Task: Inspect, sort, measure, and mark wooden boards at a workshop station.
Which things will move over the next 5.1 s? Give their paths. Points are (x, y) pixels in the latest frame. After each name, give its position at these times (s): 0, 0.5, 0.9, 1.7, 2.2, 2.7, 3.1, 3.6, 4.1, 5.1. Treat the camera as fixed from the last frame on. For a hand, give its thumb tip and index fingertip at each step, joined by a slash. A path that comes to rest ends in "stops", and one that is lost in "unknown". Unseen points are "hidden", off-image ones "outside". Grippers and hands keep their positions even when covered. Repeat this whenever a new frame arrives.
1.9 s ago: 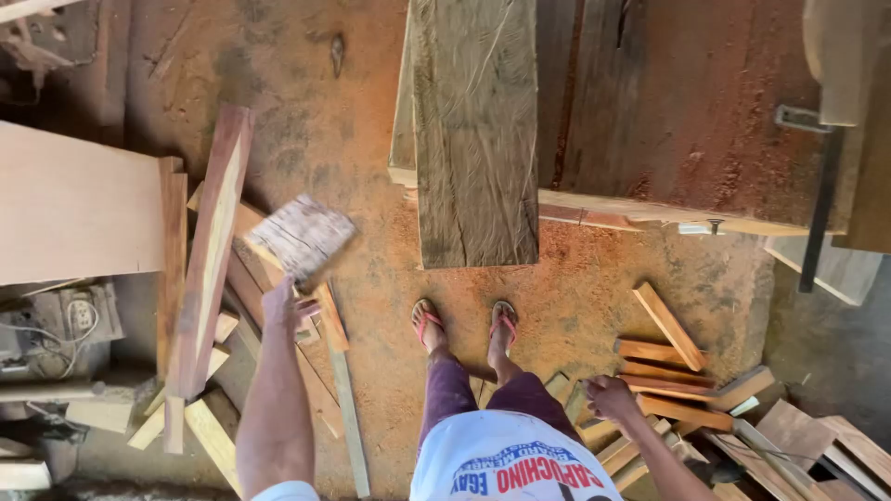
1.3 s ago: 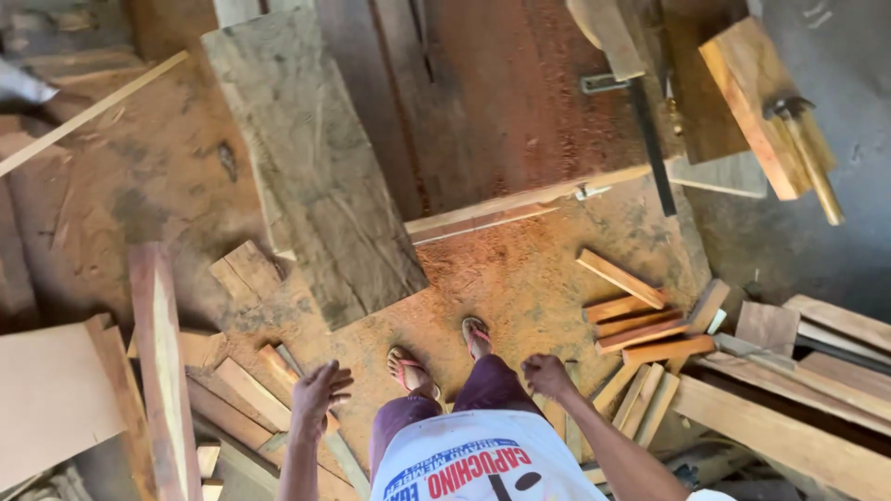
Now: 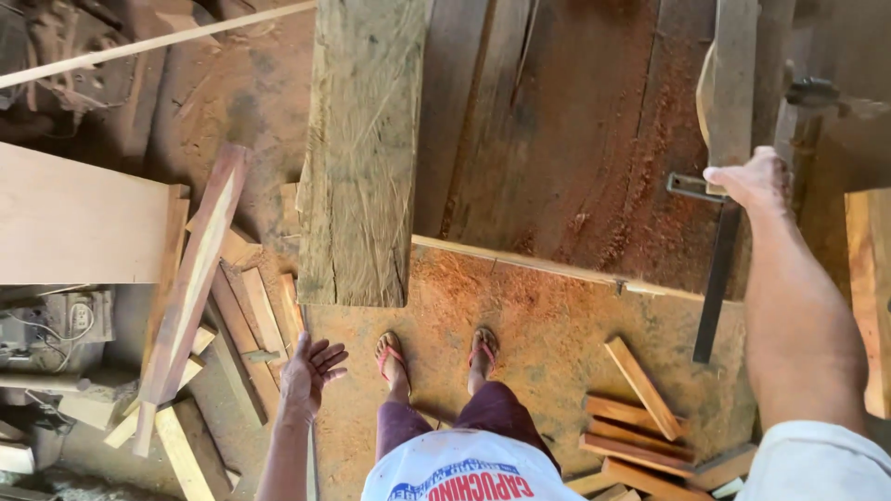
thick wide weathered plank: (365, 139) (365, 139) (359, 171) (302, 160) (364, 173) (358, 172) (358, 172) (358, 172) (363, 165) (356, 147)
long thin straightedge board: (734, 63) (778, 127) (620, 251) (700, 299) (533, 234) (390, 196) (414, 214) (463, 203) (519, 222) (672, 209)
left hand: (304, 333)/(328, 338) (305, 280)/(320, 275) (327, 277)/(342, 279) (166, 216)/(240, 206) (341, 277)/(361, 276) (357, 215)/(325, 189) (348, 183)/(335, 156) (325, 288)/(356, 289) (325, 288)/(355, 283) (297, 287)/(330, 280)
right hand: (708, 172)/(746, 157) (769, 213)/(759, 211) (590, 413)/(590, 419) (646, 500)/outside (543, 427)/(531, 434) (426, 361)/(418, 356) (451, 374)/(444, 371) (509, 395)/(518, 406) (537, 413)/(541, 411) (633, 410)/(632, 437)

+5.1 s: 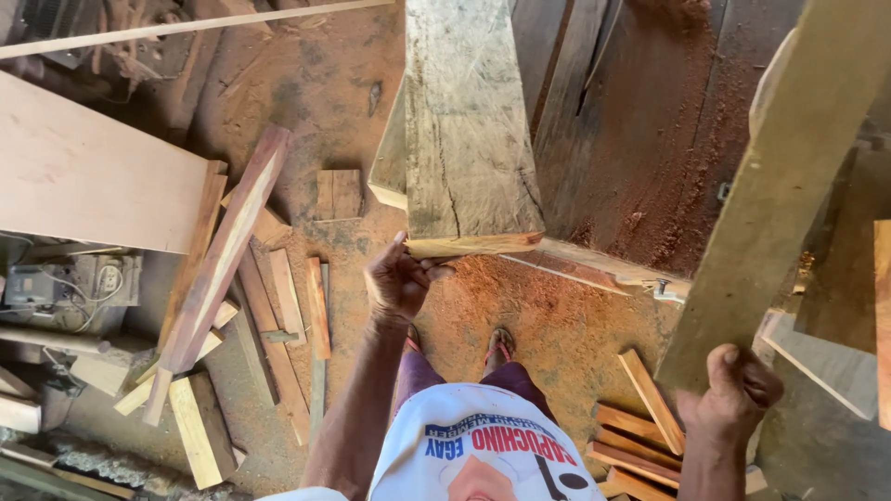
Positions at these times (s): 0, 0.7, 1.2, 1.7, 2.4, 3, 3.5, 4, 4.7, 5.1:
thick wide weathered plank: (469, 111) (462, 127) (461, 135) (463, 141) (463, 141) (460, 143) (409, 193) (433, 180) (472, 178) (447, 243)
long thin straightedge board: (782, 174) (721, 140) (698, 135) (700, 154) (720, 154) (762, 138) (690, 124) stops
left hand: (398, 233)/(425, 232) (414, 247)/(434, 248) (415, 277)/(439, 276) (400, 268)/(428, 264) (420, 252)/(431, 250) (455, 268)/(454, 265) (313, 280)/(317, 271) (360, 291)/(377, 292) (379, 259)/(382, 245) (390, 264)/(391, 239)
right hand: (725, 358)/(713, 391) (671, 304)/(660, 323) (640, 280)/(630, 285) (653, 270)/(650, 285) (672, 274)/(660, 289) (705, 281)/(696, 303) (604, 225)/(613, 226) (441, 237)/(456, 225) (502, 166)/(516, 171) (434, 223)/(463, 187)

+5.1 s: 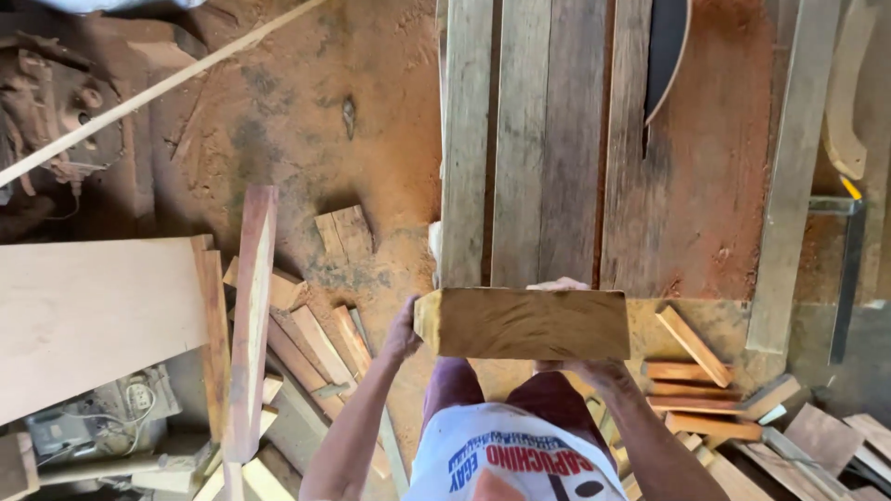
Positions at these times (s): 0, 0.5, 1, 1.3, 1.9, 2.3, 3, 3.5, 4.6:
thick wide weathered plank: (522, 324) (495, 272) (494, 228) (507, 223) (500, 239) (496, 241) (535, 271) stops
long thin straightedge board: (795, 160) (795, 160) (795, 160) (795, 160) (816, 198) (860, 320) (468, 355) (474, 292) (478, 280)
left hand: (440, 327)/(432, 302) (439, 357)/(432, 316) (472, 352)/(440, 338) (492, 327)/(463, 338) (447, 353)/(455, 344) (446, 360)/(456, 350) (409, 296)/(440, 263) (478, 252)/(461, 229) (480, 249)/(469, 229)
right hand: (542, 361)/(550, 292) (529, 288)/(549, 253) (581, 195)/(574, 177) (617, 344)/(609, 338) (763, 306)/(790, 294) (755, 410)/(758, 414) (470, 489)/(483, 453) (477, 434)/(486, 411) (485, 413)/(482, 392)

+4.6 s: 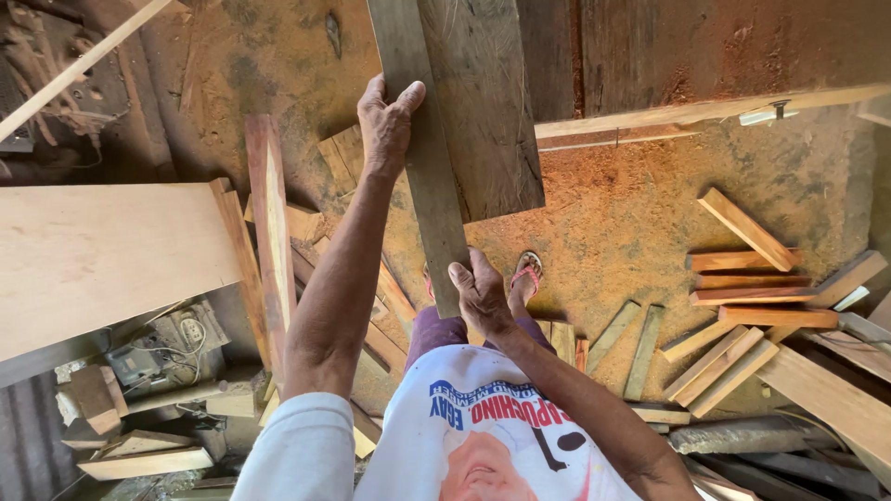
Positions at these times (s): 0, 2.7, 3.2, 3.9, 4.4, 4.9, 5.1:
thick wide weathered plank: (473, 81) (417, 95) (413, 68) stops
long thin straightedge board: (420, 118) hidden outside (419, 100) (424, 102) (423, 103) (429, 112)
left hand: (419, 86)/(409, 71) (251, 48)/(255, 58) outside (379, 86)/(331, 63) (422, 79)/(370, 29) (424, 78)/(377, 32) (427, 78)/(381, 32)

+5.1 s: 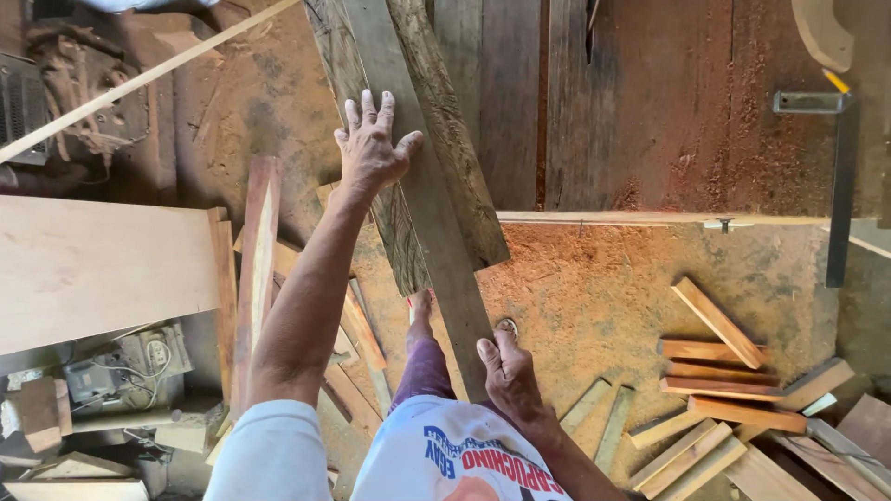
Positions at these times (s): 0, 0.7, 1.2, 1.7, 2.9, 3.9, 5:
long thin straightedge board: (418, 167) (416, 162) (415, 158) (418, 155) (411, 145) (411, 145) (464, 161)
short yellow pencil: (835, 81) (835, 81) (835, 81) (835, 81) (867, 74) hidden hidden
left hand: (421, 138)/(386, 93) (421, 138)/(385, 90) (421, 137)/(383, 91) (429, 139)/(389, 87) (428, 188)/(381, 93) (428, 179)/(386, 87) (378, 161)/(318, 129)
right hand: (484, 339)/(486, 336) (488, 337)/(489, 333) (487, 336)/(489, 334) (489, 335)/(491, 325) (862, 112)/(854, 116) (397, 4)/(400, 11) (566, 335)/(555, 329)

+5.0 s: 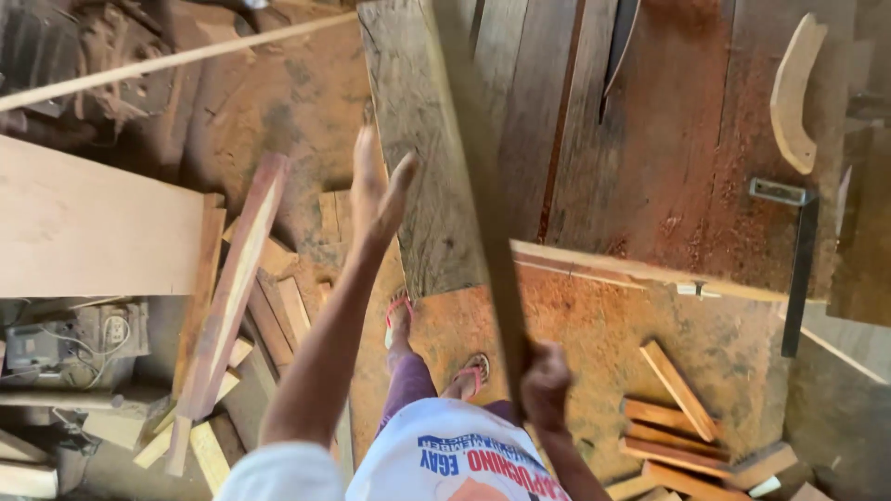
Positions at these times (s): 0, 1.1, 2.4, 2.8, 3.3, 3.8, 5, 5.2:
thick wide weathered plank: (434, 146) (448, 158) (515, 295) (517, 294) (488, 268) (518, 274) (560, 271) (513, 246)
long thin straightedge board: (482, 181) (692, 86) (694, 159) stops
short yellow pencil: hidden (657, 187) (649, 206) stops
left hand: (414, 161)/(367, 125) (407, 105)/(407, 121) (492, 342)/(488, 305) (493, 340)/(486, 284) (473, 303)/(465, 251) (490, 311)/(481, 252) (543, 303)/(524, 243) (499, 246)/(489, 216)
right hand: (543, 353)/(534, 347) (665, 212)/(678, 208) (521, 374)/(521, 359) (519, 381)/(518, 359) (509, 369)/(504, 356) (519, 370)/(515, 349) (523, 372)/(516, 348) (515, 367)/(521, 370)

